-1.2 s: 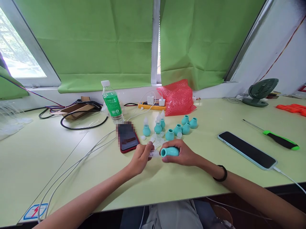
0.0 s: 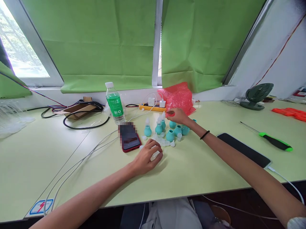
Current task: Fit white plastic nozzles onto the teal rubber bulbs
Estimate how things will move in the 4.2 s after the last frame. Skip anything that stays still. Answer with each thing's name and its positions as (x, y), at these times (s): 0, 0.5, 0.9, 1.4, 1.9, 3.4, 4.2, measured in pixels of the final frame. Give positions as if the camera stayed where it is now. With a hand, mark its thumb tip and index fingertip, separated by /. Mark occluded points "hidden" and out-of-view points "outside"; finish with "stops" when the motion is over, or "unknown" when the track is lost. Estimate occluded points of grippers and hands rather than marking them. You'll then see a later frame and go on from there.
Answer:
teal rubber bulb: (163, 125) (164, 117) (173, 144) (168, 156) stops
white plastic nozzle: (163, 116) (167, 109) (165, 140) (165, 143) (165, 145) (163, 142) (162, 142)
left hand: (162, 155)/(164, 156) (161, 155)/(163, 156) (154, 145)/(155, 148) (161, 149)/(154, 158) (153, 136)/(151, 141) (159, 148)/(161, 147) (159, 148)/(159, 148)
right hand: (169, 117)/(167, 113) (165, 112)/(167, 111) (166, 146)/(168, 145) (159, 160)/(162, 156) (163, 148)/(163, 152) (163, 142)/(161, 149) (163, 143)/(162, 151)

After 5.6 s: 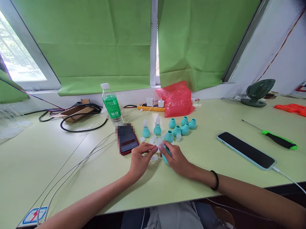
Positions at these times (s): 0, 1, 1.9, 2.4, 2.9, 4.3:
teal rubber bulb: (166, 155) (177, 148) (164, 166) (171, 150) (166, 112) (164, 124)
teal rubber bulb: (157, 130) (157, 130) (157, 130) (157, 130) (157, 130) (173, 142)
white plastic nozzle: (160, 146) (168, 136) (155, 165) hidden hidden hidden
white plastic nozzle: (157, 121) (157, 121) (157, 121) (157, 121) (157, 121) (169, 124)
left hand: (158, 149)/(159, 148) (154, 146)/(154, 147) (162, 155)/(150, 167) (160, 151)/(157, 154) (162, 158)/(166, 153) (159, 178)/(149, 174)
right hand: (159, 148)/(161, 152) (170, 135)/(165, 145) (156, 175)/(158, 172) (164, 155)/(163, 152) (162, 109)/(168, 112) (170, 132)/(171, 129)

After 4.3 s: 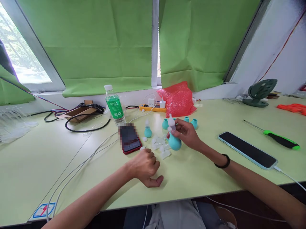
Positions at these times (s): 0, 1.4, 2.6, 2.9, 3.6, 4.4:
teal rubber bulb: (175, 141) (175, 149) (174, 162) (177, 160) (173, 166) (172, 165)
white plastic nozzle: (171, 123) (168, 132) (162, 161) (166, 151) (164, 152) (163, 149)
left hand: (161, 176)/(152, 172) (146, 149)/(155, 148) (154, 142)/(152, 159) (159, 154)/(155, 147) (163, 154)/(163, 157) (159, 154)/(162, 152)
right hand: (171, 131)/(172, 129) (171, 138)/(170, 137) (165, 166)/(163, 161) (169, 153)/(171, 151) (167, 156)/(170, 155) (167, 151)/(169, 154)

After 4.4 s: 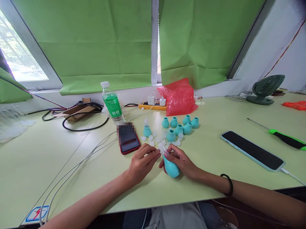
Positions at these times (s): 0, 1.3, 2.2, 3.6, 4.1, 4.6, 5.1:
teal rubber bulb: (171, 167) (169, 161) (176, 127) (156, 126) stops
white plastic nozzle: (162, 149) (159, 158) hidden hidden hidden hidden hidden
left hand: (158, 156)/(161, 154) (158, 154)/(156, 159) (156, 154)/(160, 148) stops
right hand: (166, 153)/(169, 155) (161, 165)/(160, 163) (170, 128)/(168, 124) unknown

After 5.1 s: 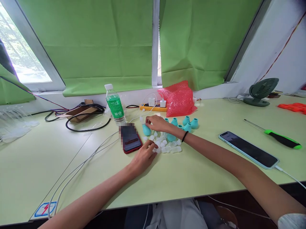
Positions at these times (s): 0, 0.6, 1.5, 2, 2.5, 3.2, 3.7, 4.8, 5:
teal rubber bulb: (146, 130) (153, 138) (168, 154) (169, 150) (168, 150) (169, 152) (170, 150) (171, 144) (172, 144)
white plastic nozzle: (143, 120) (147, 130) (157, 153) (158, 144) (158, 143) (159, 152) (158, 146) (161, 139) (161, 139)
left hand: (155, 152)/(159, 149) (153, 151)/(156, 150) (156, 146)/(151, 158) (156, 145)/(154, 144) (158, 151)/(157, 147) (159, 156)/(161, 150) (156, 149)/(161, 144) (154, 146)/(155, 147) (155, 149)/(156, 150)
right hand: (146, 124)/(147, 122) (143, 126)/(143, 122) (164, 159)/(162, 151) (161, 153)/(163, 151) (161, 152)/(162, 147) (166, 153)/(164, 149) (163, 152)/(163, 148) (164, 146)/(166, 143) (165, 145)/(166, 142)

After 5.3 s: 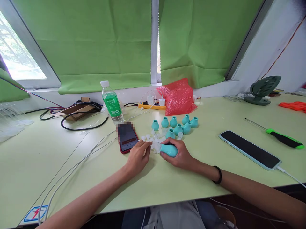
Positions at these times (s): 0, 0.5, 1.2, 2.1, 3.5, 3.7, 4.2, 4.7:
teal rubber bulb: (169, 150) (167, 160) (166, 161) (172, 150) (188, 134) (188, 133) (191, 126) (191, 128)
white plastic nozzle: (156, 146) (153, 159) (152, 160) (149, 151) hidden hidden hidden hidden
left hand: (150, 147)/(153, 149) (156, 147)/(148, 161) (161, 159)/(149, 170) (157, 149)/(153, 154) (180, 132)/(180, 126) (175, 130)/(176, 127) (178, 127)/(178, 125) (177, 132)/(178, 125)
right hand: (162, 153)/(162, 147) (158, 170)/(158, 164) (157, 170)/(161, 169) (164, 157)/(163, 150) (188, 130)/(188, 125) (186, 131)/(188, 125) (186, 126)/(187, 120) (186, 130)/(188, 122)

